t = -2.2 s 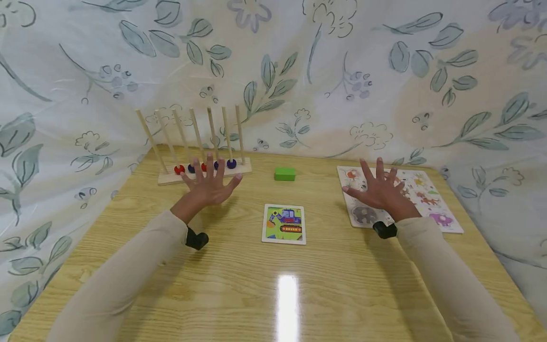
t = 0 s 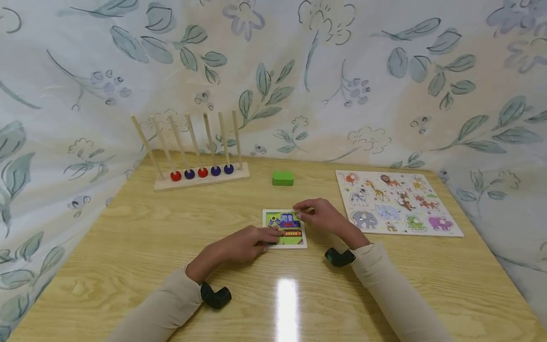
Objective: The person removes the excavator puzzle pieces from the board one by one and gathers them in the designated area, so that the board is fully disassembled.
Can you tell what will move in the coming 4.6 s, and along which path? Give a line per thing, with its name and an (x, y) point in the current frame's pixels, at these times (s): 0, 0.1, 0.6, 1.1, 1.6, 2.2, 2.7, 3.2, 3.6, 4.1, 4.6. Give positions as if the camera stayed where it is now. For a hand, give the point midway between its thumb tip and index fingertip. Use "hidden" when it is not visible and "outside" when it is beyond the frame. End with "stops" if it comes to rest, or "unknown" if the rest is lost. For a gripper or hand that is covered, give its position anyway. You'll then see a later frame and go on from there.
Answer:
white square excavator puzzle board: (285, 229) (284, 230) (286, 236) stops
green corner puzzle piece with excavator arm: (273, 219) (273, 219) (273, 219) (276, 227) (276, 227) (276, 226) (276, 225) (277, 225) (281, 222) (289, 219) (303, 224)
right hand: (297, 212) (297, 213) (288, 215) (277, 222) (277, 219) (275, 218) (275, 218) (277, 219) (279, 220) (291, 213) (305, 217)

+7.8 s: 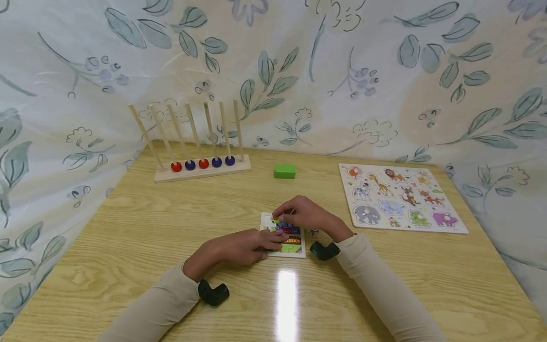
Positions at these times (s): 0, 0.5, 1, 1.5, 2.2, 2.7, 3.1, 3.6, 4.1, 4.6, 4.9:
green edge puzzle piece with blue cab window: (282, 223) (282, 223) (281, 224) (282, 224) (282, 222) (282, 221) (282, 221) (284, 220) (290, 220) (307, 223) (316, 222)
right hand: (278, 218) (277, 218) (275, 219) (277, 216) (279, 214) (279, 215) (280, 219) (283, 217) (291, 216) (306, 217) (316, 217)

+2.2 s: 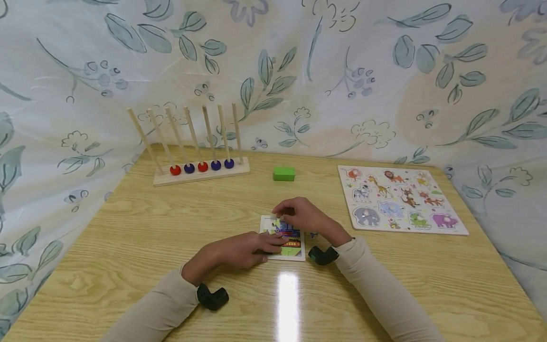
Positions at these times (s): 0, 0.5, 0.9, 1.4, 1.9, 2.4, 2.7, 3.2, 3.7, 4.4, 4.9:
green edge puzzle piece with blue cab window: (281, 224) (281, 224) (281, 223) (283, 222) (289, 222) (306, 225) (315, 224) (324, 227) stops
right hand: (278, 216) (278, 218) (279, 221) (282, 219) (290, 218) (306, 219) (316, 219) (324, 221) (328, 226) stops

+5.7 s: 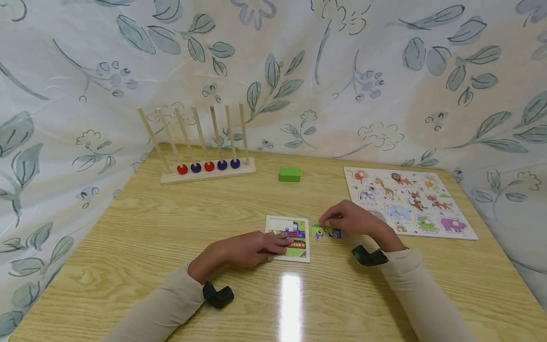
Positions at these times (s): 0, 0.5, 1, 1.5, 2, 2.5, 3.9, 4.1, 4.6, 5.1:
green corner puzzle piece with blue cab rear: (299, 227) (299, 227) (299, 227) (300, 228) (299, 229) (300, 229) (300, 226) (300, 225) (304, 225) (315, 226)
right hand: (325, 224) (313, 220) (305, 221) (299, 223) (297, 223) (295, 223) (299, 217) (298, 221) (302, 220) (313, 222)

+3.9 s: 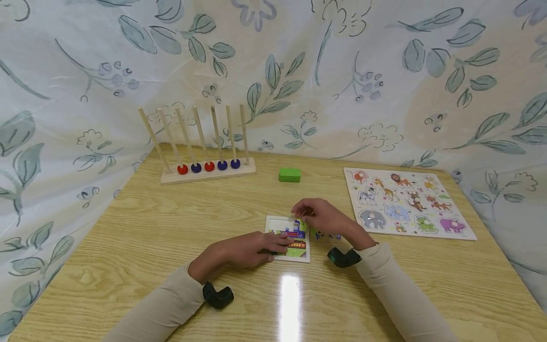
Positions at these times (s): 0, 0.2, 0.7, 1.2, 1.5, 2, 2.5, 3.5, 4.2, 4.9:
green corner puzzle piece with blue cab rear: (300, 225) (300, 225) (304, 225) (315, 226) (322, 226) (335, 227) (348, 232) (351, 234) stops
right hand: (299, 217) (298, 220) (302, 220) (313, 222) (321, 222) (335, 223) (347, 225) (352, 230) stops

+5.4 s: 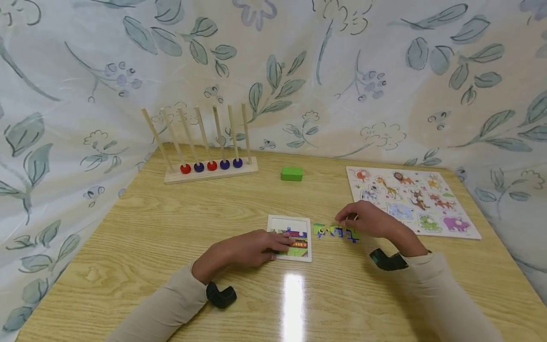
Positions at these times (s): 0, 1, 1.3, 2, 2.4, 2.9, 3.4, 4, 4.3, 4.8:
white square excavator puzzle board: (289, 238) (295, 254) stops
right hand: (342, 223) (313, 236) (305, 237) (291, 244) stops

